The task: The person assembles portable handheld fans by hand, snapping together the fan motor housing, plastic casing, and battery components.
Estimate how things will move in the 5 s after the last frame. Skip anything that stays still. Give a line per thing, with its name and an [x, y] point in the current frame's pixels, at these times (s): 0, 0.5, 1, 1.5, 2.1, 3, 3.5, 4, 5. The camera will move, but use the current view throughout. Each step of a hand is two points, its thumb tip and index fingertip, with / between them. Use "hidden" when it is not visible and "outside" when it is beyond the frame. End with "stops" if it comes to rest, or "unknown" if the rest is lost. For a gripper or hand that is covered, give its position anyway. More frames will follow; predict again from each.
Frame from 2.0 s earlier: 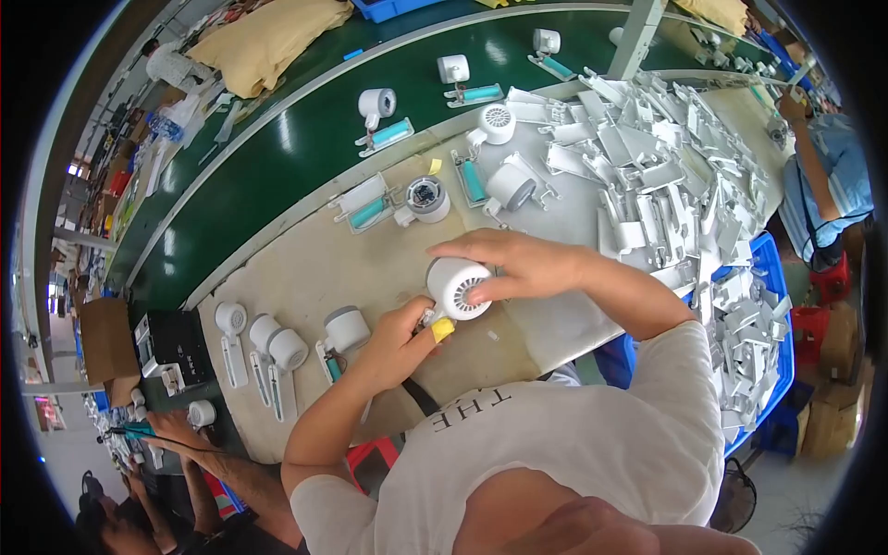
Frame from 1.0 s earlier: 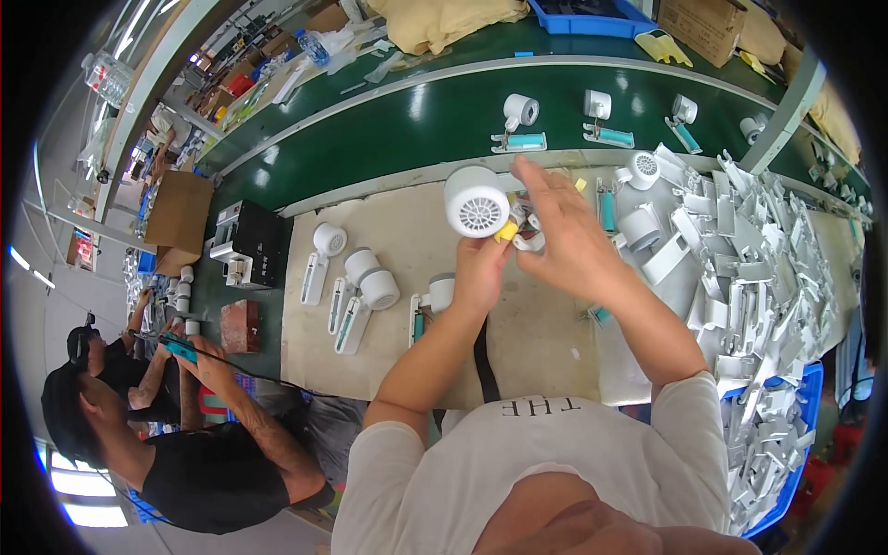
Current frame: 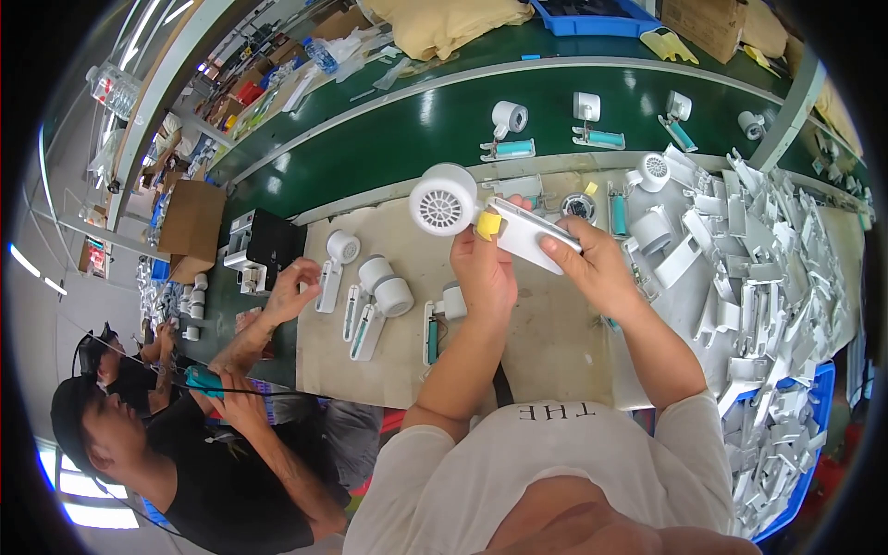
white handheld fan with teal battery: [486, 216] [445, 201] [460, 195] [416, 213] [319, 285] stops
white handheld fan with teal battery: [509, 133] [509, 133] [509, 133] [509, 133] [465, 143] [510, 248] [544, 271] [551, 271] [550, 256]
white plastic handle cover: [534, 240] [494, 215] [486, 210] [459, 226] [321, 315] [313, 313] stops
left hand: [494, 218]/[497, 198] [449, 198]/[451, 183] [470, 197]/[473, 188] [418, 220]/[424, 192] [322, 295]/[312, 289] [485, 211]/[523, 207] [530, 254]/[540, 252] [542, 280]/[543, 273] [542, 267]/[552, 258]
right hand: [541, 251]/[547, 233] [506, 231]/[516, 232] [503, 229]/[493, 180] [489, 241]/[508, 231] [481, 164]/[485, 144] [548, 285]/[558, 203] [603, 282]/[578, 240] [599, 258]/[576, 276] [682, 226]/[703, 211]

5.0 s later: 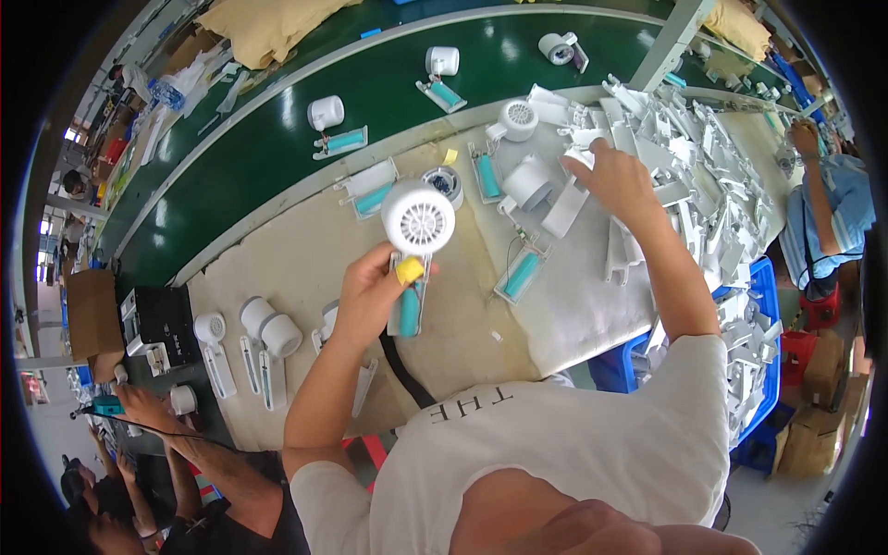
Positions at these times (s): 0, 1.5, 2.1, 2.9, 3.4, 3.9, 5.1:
white handheld fan with teal battery: [413, 254] [248, 280] [215, 328] [225, 356] stops
white handheld fan with teal battery: [334, 128] [334, 128] [278, 156] [374, 267] [436, 269] [451, 304] [347, 240]
white plastic handle cover: [579, 161] [332, 243] [264, 328] [236, 369] stops
left hand: [412, 264]/[423, 248] [298, 244]/[282, 211] [236, 334]/[221, 329] [341, 227]/[373, 213] [429, 284]/[427, 269] [444, 322]/[434, 298] [367, 236]/[369, 209]
right hand: [567, 168]/[589, 146] [380, 221]/[386, 214] [299, 164]/[303, 145] [450, 241]/[425, 167] [518, 229]/[475, 216] [491, 296]/[447, 264] [414, 245]/[391, 176]

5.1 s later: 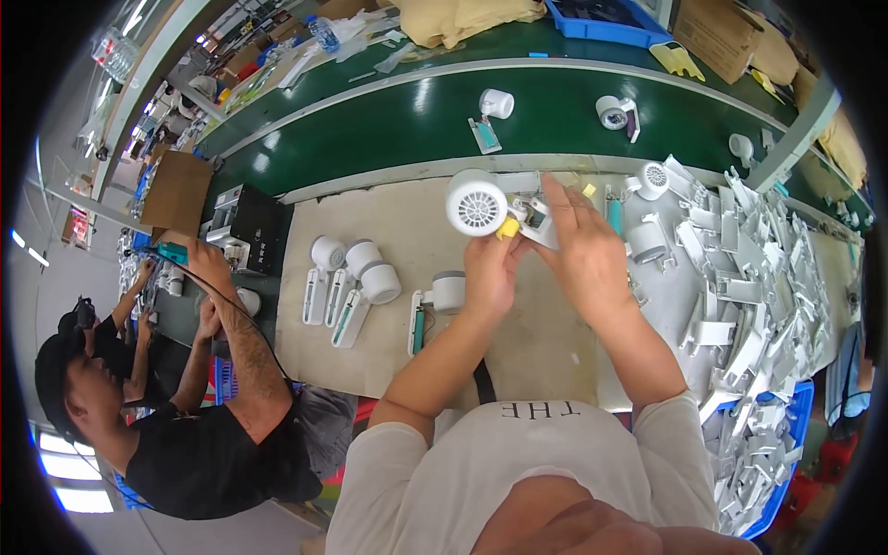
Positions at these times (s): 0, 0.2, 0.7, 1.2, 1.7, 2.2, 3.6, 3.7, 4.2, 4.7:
white handheld fan with teal battery: [502, 216] [500, 220] [470, 201] [312, 208] [283, 284] [283, 284] hidden hidden hidden hidden
white handheld fan with teal battery: [490, 119] [490, 119] [490, 119] [490, 119] [440, 122] [497, 223] [575, 271] [577, 284] [577, 266] [570, 199]
white plastic handle cover: [541, 226] [535, 228] [508, 214] [340, 277] [279, 303] [279, 303] hidden hidden hidden hidden
white plastic handle cover: hidden hidden hidden hidden hidden hidden hidden hidden [698, 325] [662, 237]
left hand: [508, 224]/[514, 203] [510, 232]/[513, 211] [478, 205]/[471, 174] [325, 230]/[319, 212] [338, 217]/[334, 205] [490, 190]/[510, 186] [547, 285]/[544, 267] [542, 303]/[538, 281] [537, 277]/[545, 270] [561, 214]/[573, 198]
right hand: [543, 248]/[553, 181] [539, 247]/[544, 179] [554, 225]/[553, 216] [450, 199]/[455, 175] [451, 145]/[463, 146] [537, 265]/[534, 202] [614, 292]/[600, 233] [600, 305]/[583, 240] [684, 290]/[699, 293] [652, 254]/[672, 215]

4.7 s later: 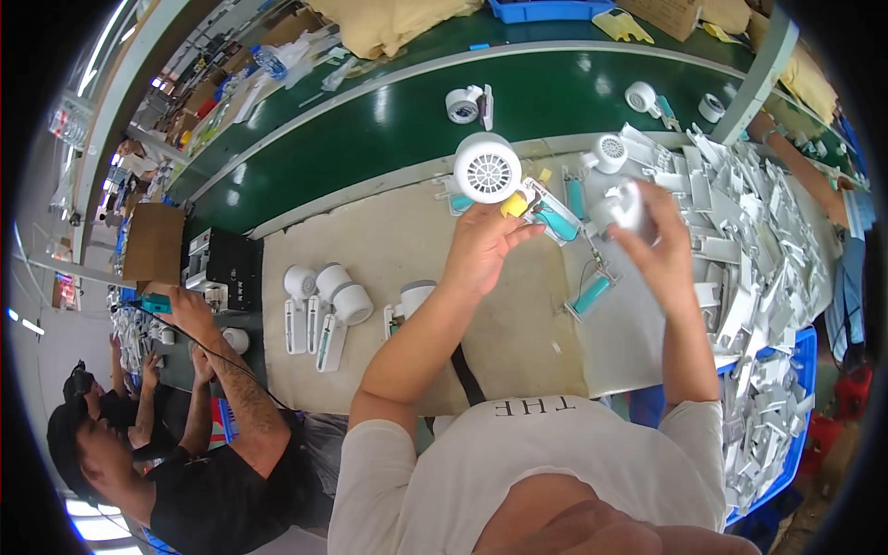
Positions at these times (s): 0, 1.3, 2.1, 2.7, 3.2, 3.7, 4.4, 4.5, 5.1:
white handheld fan with teal battery: [513, 190] [301, 235] [248, 263] [265, 303] [265, 303] [265, 303] hidden hidden hidden
white handheld fan with purple battery: [470, 105] [470, 105] [434, 109] [446, 170] [507, 249] [520, 257] [543, 241] [544, 242] [530, 239]
white plastic handle cover: [624, 211] [372, 219] [295, 289] [263, 323] [263, 323] [263, 323] hidden hidden hidden
left hand: [514, 206]/[526, 187] [322, 230]/[322, 205] [253, 275]/[249, 271] [407, 194]/[444, 200] [477, 212]/[515, 217] [502, 230]/[522, 236] [509, 255]/[521, 239] [514, 260]/[524, 239] [514, 267]/[509, 242]
right hand: [617, 229]/[633, 186] [394, 223]/[414, 215] [457, 133]/[438, 125] [466, 196]/[450, 186] [535, 259]/[523, 185] [561, 256]/[523, 213] [594, 213]/[579, 214] [597, 216]/[582, 214] [568, 248]/[524, 203]

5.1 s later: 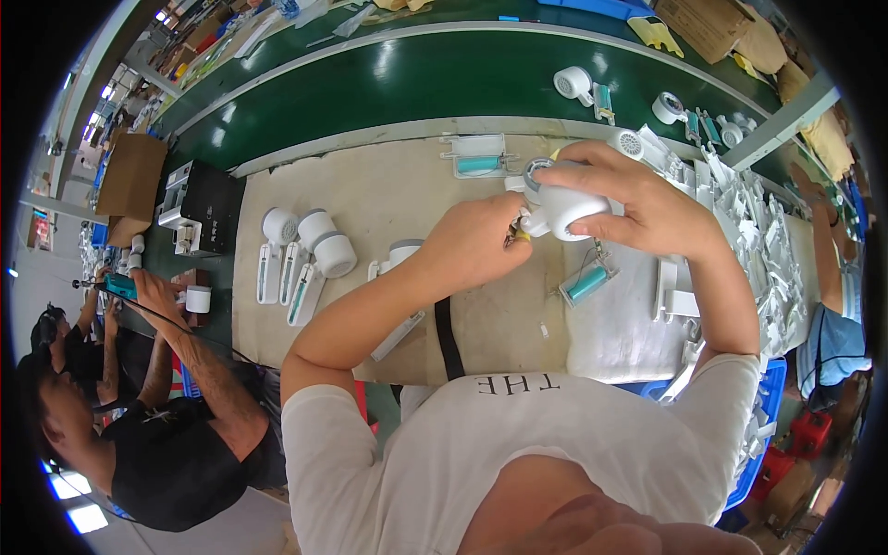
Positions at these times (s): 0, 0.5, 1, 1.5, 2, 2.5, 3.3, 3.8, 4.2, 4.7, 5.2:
white handheld fan with purple battery: [538, 218] [527, 211] [489, 161] [482, 162] [499, 163] [515, 179] [425, 177] [421, 195] [363, 177] [244, 219] [244, 235]
white handheld fan with teal battery: [586, 92] [586, 92] [586, 92] [586, 92] [586, 92] [586, 92] [586, 92] [586, 92] [586, 92] [586, 92] [465, 104]
white plastic handle cover: hidden hidden hidden [679, 289] [674, 292] [665, 279] [508, 229] [470, 197] [445, 197] [310, 231] [239, 256]
left hand: [519, 243]/[516, 217] [526, 239]/[519, 232] [486, 165]/[499, 155] [471, 172]/[478, 156] [470, 164]/[474, 134] [499, 187]/[512, 167] [428, 192]/[433, 161] [432, 199]/[422, 171] [375, 181]/[379, 147] [244, 229]/[235, 223] [415, 133]/[443, 140]
right hand: [584, 234]/[549, 180] [560, 210]/[530, 164] [531, 183]/[533, 164] [521, 234]/[506, 213] [685, 293]/[684, 277] [673, 301]/[659, 272] [511, 266]/[501, 210] [471, 214]/[454, 169] [464, 210]/[490, 197] [526, 94]/[504, 80] [483, 129]/[493, 80]

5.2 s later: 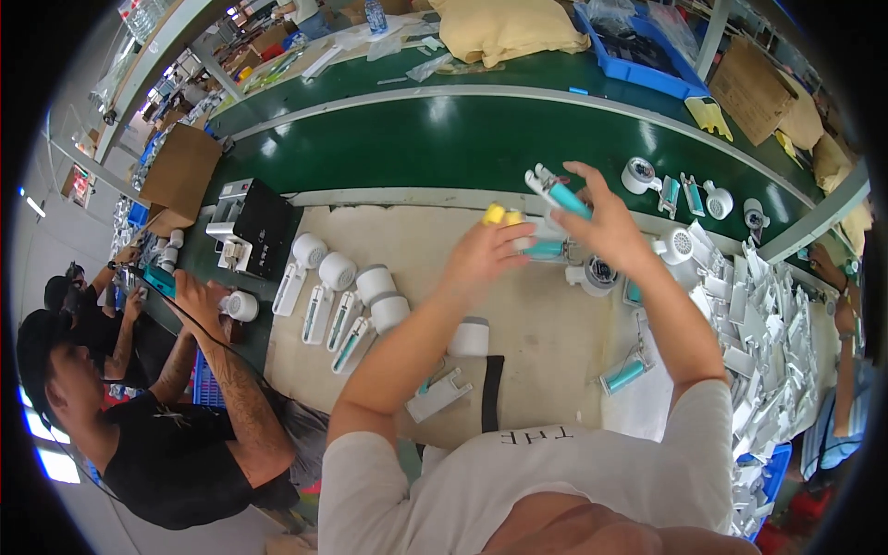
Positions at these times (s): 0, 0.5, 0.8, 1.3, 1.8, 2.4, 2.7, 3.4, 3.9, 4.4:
white handheld fan with teal battery: [558, 203] [580, 314] [572, 321] [594, 327] [610, 333] [561, 339] [585, 308] [561, 269] [559, 272] [556, 274]
white plastic handle cover: [699, 391] [699, 391] [699, 391] [699, 391] [699, 391] [699, 391] [699, 391] [631, 306] [623, 298] [593, 304]
left hand: [495, 212]/[517, 220] [545, 263]/[577, 276] [557, 277]/[590, 299] [567, 320]/[578, 314] [580, 342]/[580, 312] [563, 358]/[567, 352] [593, 299]/[595, 308] [564, 278]/[581, 261] [559, 281]/[576, 264] [558, 285]/[567, 263]
right hand: [560, 219]/[574, 169] [604, 341]/[629, 261] [596, 335]/[636, 269] [657, 321]/[658, 301] [655, 351]/[658, 307] [660, 372]/[684, 335] [712, 390]/[691, 370] [613, 318]/[643, 277] [608, 315]/[635, 276] [595, 321]/[609, 266]

